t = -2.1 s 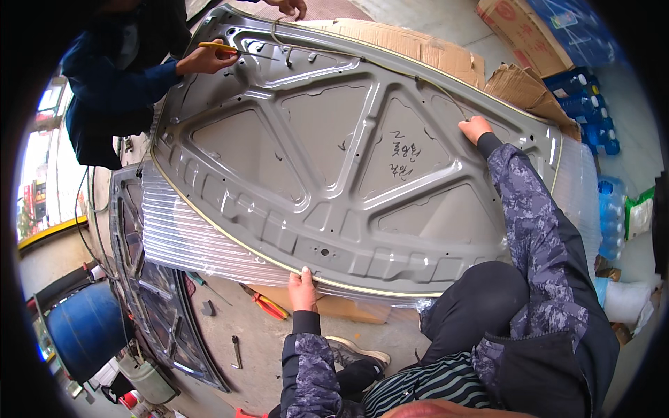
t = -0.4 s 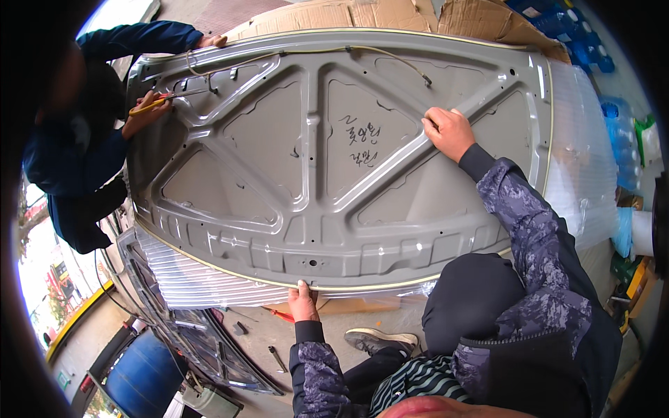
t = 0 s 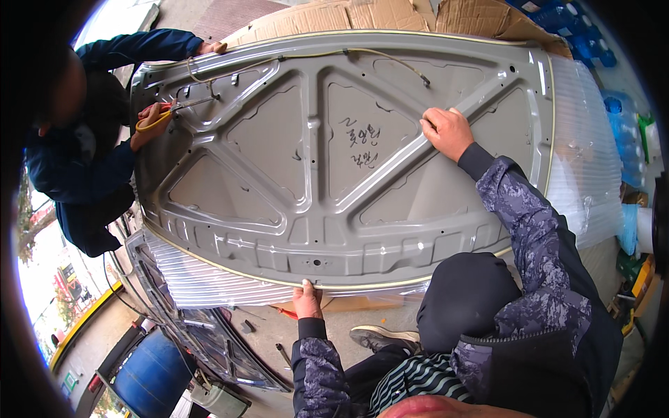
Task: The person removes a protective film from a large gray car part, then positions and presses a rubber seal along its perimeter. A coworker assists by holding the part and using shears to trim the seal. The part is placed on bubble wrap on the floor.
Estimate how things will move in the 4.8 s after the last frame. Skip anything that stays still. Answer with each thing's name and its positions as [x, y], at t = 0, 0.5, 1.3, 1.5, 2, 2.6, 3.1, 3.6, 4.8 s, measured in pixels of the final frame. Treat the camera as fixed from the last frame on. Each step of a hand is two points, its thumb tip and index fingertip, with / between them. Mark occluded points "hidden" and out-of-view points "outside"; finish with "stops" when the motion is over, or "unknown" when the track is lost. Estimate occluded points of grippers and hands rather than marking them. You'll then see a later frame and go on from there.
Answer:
large gray car hood panel: [328, 157] [328, 157] [319, 152] [319, 151] [314, 148] [299, 150] [293, 155] [235, 189] [228, 196]
left hand: [304, 279]/[307, 286] [306, 276]/[309, 286] [312, 272]/[316, 277] [313, 271]/[317, 277] [313, 267]/[318, 275] [314, 256]/[321, 266] [319, 253]/[328, 257] [187, 203]/[177, 204] [132, 173]/[135, 178]
right hand: [425, 120]/[432, 123] [420, 44]/[426, 39] [362, 24]/[381, 26] [363, 21]/[383, 22] [358, 9]/[380, 13] outside outside outside outside

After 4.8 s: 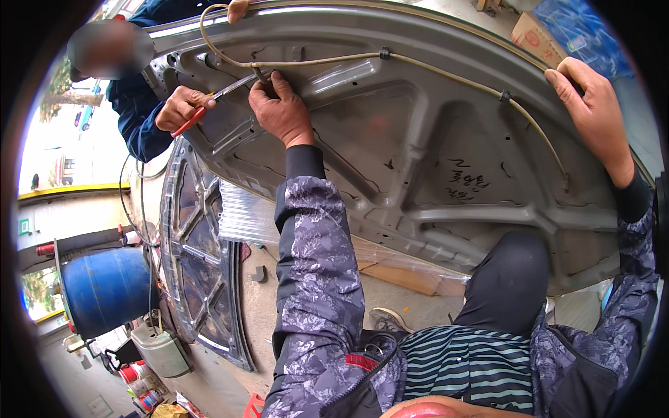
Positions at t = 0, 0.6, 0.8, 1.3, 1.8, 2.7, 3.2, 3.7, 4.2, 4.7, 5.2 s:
large gray car hood panel: [412, 155] [410, 153] [409, 154] [410, 155] [409, 158] [420, 167] [409, 164] [420, 170] [421, 173] [416, 170] [423, 170]
left hand: [278, 72]/[268, 79] [271, 78]/[260, 83] [269, 77]/[258, 85] [266, 77]/[256, 84] [217, 12]/[211, 0] outside/[276, 5] outside/[279, 3] outside/[274, 2] outside [244, 120]/[233, 116] [263, 86]/[252, 87]
right hand: [551, 73]/[569, 84] [556, 74]/[570, 83] [556, 74]/[570, 82] [559, 75]/[573, 84] [562, 76]/[577, 84] [569, 83]/[581, 87] unknown

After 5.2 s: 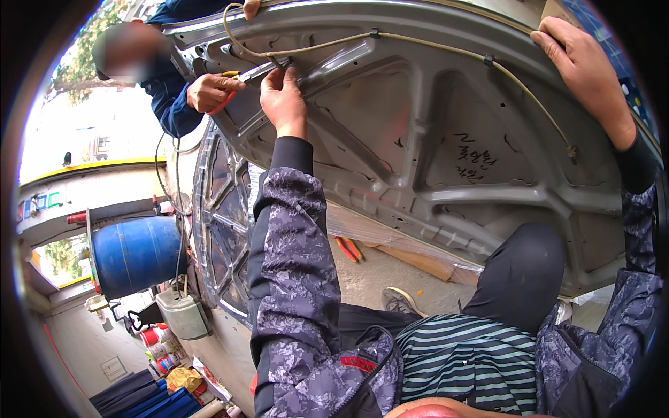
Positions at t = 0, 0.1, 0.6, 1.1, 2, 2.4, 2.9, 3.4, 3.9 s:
large gray car hood panel: [418, 135] [419, 135] [420, 137] [419, 139] [443, 147] [470, 141] [437, 145] [396, 130] [401, 137]
left hand: [291, 69]/[283, 70] [289, 68]/[282, 70] [286, 67]/[282, 70] [286, 66]/[282, 70] [269, 76]/[271, 75] [492, 157]/[489, 150] [556, 60]/[530, 26] [532, 28]/[505, 18] [240, 192]/[224, 186]
right hand: [538, 35]/[552, 39] [537, 36]/[551, 40] [541, 40]/[556, 46] [543, 41]/[556, 44] [542, 37]/[554, 41] [546, 36]/[551, 36] [555, 33]/[550, 24] outside [553, 23]/[567, 33]

